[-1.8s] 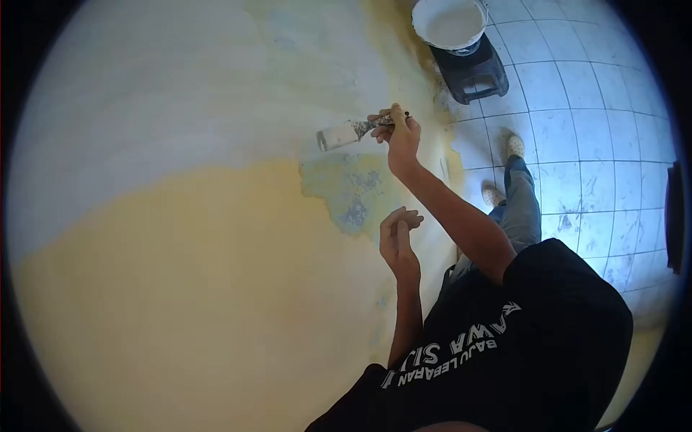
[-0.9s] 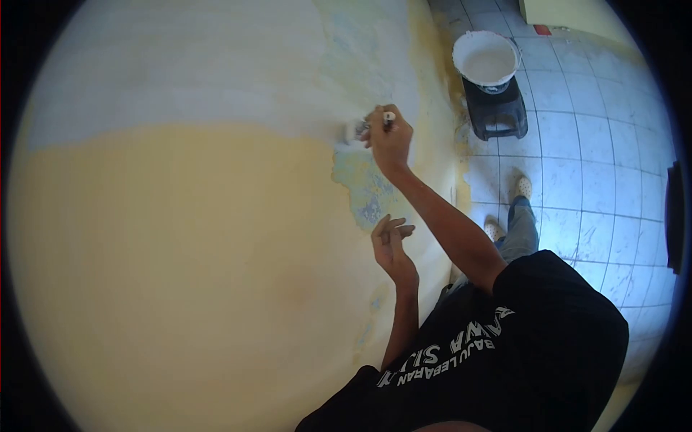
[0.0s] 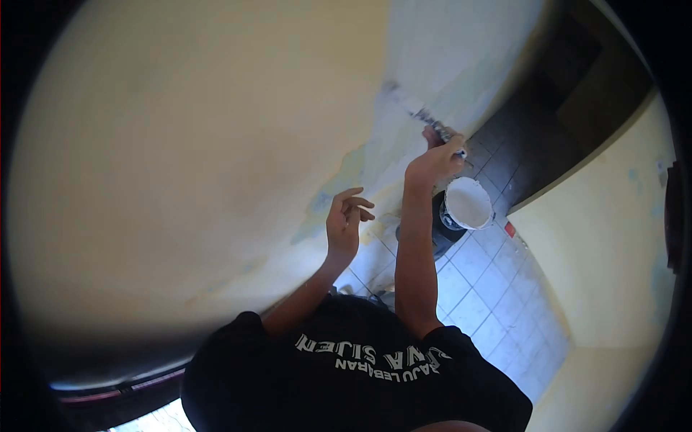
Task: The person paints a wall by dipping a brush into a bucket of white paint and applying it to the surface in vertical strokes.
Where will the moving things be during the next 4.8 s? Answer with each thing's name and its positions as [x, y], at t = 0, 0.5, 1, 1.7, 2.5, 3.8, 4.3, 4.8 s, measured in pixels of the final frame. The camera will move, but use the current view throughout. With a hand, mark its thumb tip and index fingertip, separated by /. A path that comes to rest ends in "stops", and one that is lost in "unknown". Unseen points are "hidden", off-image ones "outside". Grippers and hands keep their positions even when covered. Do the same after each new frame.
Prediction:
paint-covered flat paintbrush: [425, 117] [408, 198] [495, 189] [477, 204] [477, 199] [515, 145] outside hidden
left hand: [358, 209]/[360, 190] [365, 209]/[366, 191] [442, 171]/[447, 167] [475, 148]/[475, 148] [467, 157]/[467, 156] [433, 176]/[436, 170] [437, 200]/[444, 186] [445, 191]/[450, 178]
right hand: [460, 133]/[444, 130] [430, 197]/[422, 201] [506, 184]/[502, 187] [481, 199]/[480, 202] [474, 193]/[474, 197] [532, 163]/[525, 157] [574, 11]/outside unknown

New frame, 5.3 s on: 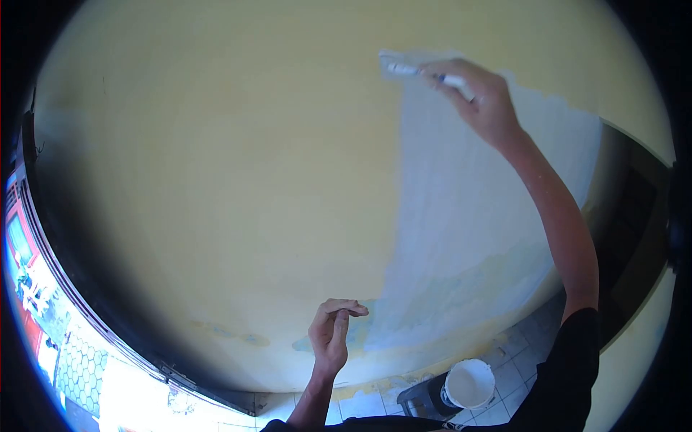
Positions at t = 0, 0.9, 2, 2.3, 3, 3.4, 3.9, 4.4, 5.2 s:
paint-covered flat paintbrush: [426, 73] [405, 87] [369, 187] [371, 189] [335, 188] [336, 217] [356, 239] [361, 146] [439, 354]
left hand: [343, 311]/[354, 303] [340, 307]/[351, 300] [340, 307]/[351, 301] [340, 304]/[352, 298] [351, 313]/[360, 305] [371, 312]/[381, 304] [360, 320]/[370, 313] [320, 343]/[328, 337] [374, 373]/[379, 369]
right hand: [434, 83]/[431, 71] [414, 96]/[412, 84] [382, 193]/[376, 185] [387, 182]/[384, 178] [346, 206]/[344, 205] [351, 245]/[350, 243] [366, 260]/[357, 257] [379, 150]/[370, 142] [443, 352]/[444, 350]

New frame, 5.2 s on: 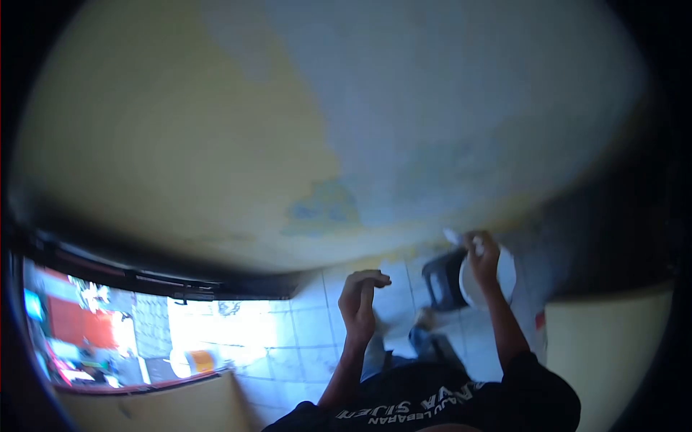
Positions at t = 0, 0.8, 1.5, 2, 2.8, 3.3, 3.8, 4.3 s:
paint-covered flat paintbrush: [463, 241] [488, 277] [491, 278] [482, 282] [508, 274] [526, 179] outside [273, 85]
left hand: [369, 280]/[376, 275] [487, 260]/[491, 258] [475, 265]/[480, 261] [467, 264]/[470, 261] [445, 271]/[451, 266] [345, 274]/[354, 265] [303, 297]/[310, 288] [306, 296]/[310, 286]
right hand: [467, 238]/[469, 235] [490, 276]/[492, 275] [492, 274]/[493, 274] [486, 274]/[484, 276] [528, 278]/[519, 279] [561, 196]/[551, 189] outside [316, 102]/[296, 113]

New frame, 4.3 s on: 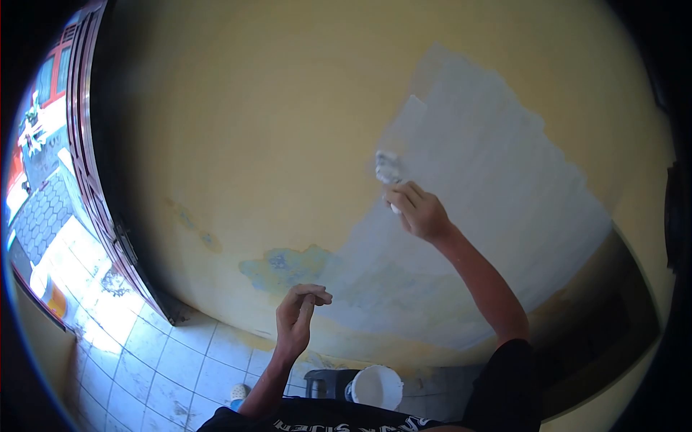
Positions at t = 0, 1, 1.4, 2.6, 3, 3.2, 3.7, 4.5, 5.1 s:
paint-covered flat paintbrush: [390, 179] [370, 147] [372, 128] [410, 131] [414, 144] [421, 147] [399, 143] [391, 136] [389, 163]
left hand: [310, 297]/[321, 290] [316, 296]/[327, 288] [326, 284]/[339, 276] [305, 296]/[313, 286] [298, 297]/[306, 289] [297, 299]/[305, 291] [308, 303]/[318, 295] [321, 304]/[331, 296] [317, 304]/[326, 296]
right hand: [398, 200]/[391, 198] [379, 146]/[377, 144] [380, 119]/[379, 118] [424, 130]/[427, 125] [427, 146]/[431, 145] [438, 147]/[441, 146] [408, 135]/[408, 132] [400, 144]/[400, 139] [399, 186]/[394, 185]

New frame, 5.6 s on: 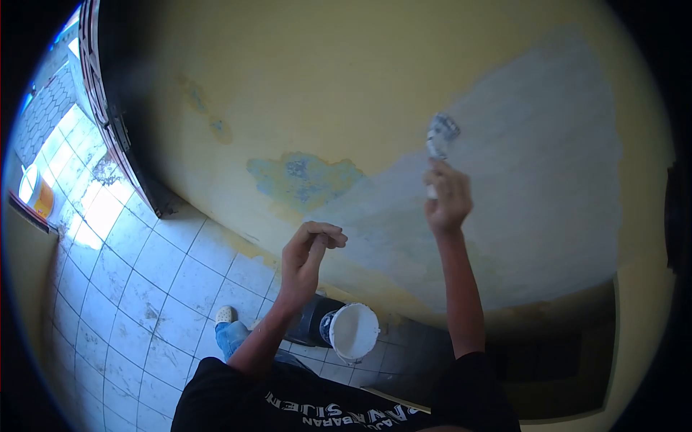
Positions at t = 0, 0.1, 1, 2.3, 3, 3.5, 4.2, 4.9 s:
paint-covered flat paintbrush: [437, 151] [416, 165] [451, 147] [377, 317] [351, 331] [348, 332] [351, 341] [384, 313]
left hand: [323, 236]/[337, 232] [314, 233]/[328, 229] [310, 232]/[323, 228] [338, 304]/[345, 302] [350, 320]/[357, 317] [354, 318]/[356, 316] [353, 319]/[356, 317] [339, 299]/[346, 295]
right hand: [433, 180]/[426, 178] [421, 189]/[412, 186] [463, 161]/[462, 155] [383, 318]/[384, 316] [353, 330]/[354, 330] [350, 331]/[350, 330] [362, 336]/[360, 338] [399, 321]/[394, 318]

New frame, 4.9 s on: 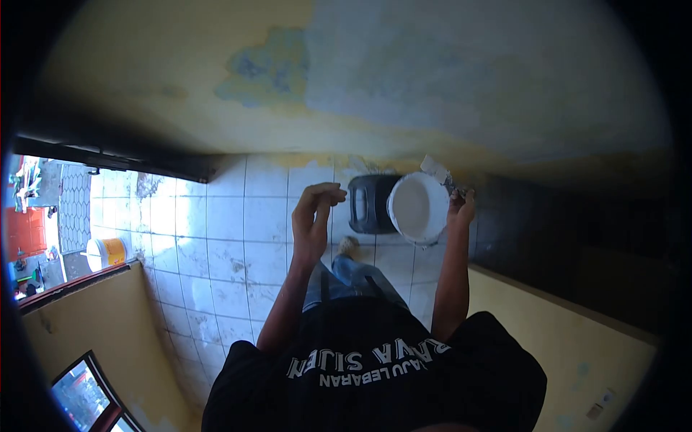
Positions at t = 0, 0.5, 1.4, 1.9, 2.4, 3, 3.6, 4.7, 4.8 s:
paint-covered flat paintbrush: [449, 181] outside outside outside outside [265, 32] outside outside [279, 23]
left hand: [327, 196]/[336, 187] [227, 150]/[238, 136] [210, 166]/[218, 153] [205, 182]/[210, 169] [211, 188]/[217, 175] [212, 179]/[217, 166] [206, 164]/[213, 152] [245, 178]/[252, 170] [252, 182]/[260, 174]
right hand: [472, 189]/[464, 187] outside outside outside outside [286, 35]/[267, 32] [266, 3]/[248, 0] [302, 28]/[278, 24] [301, 50]/[275, 49]

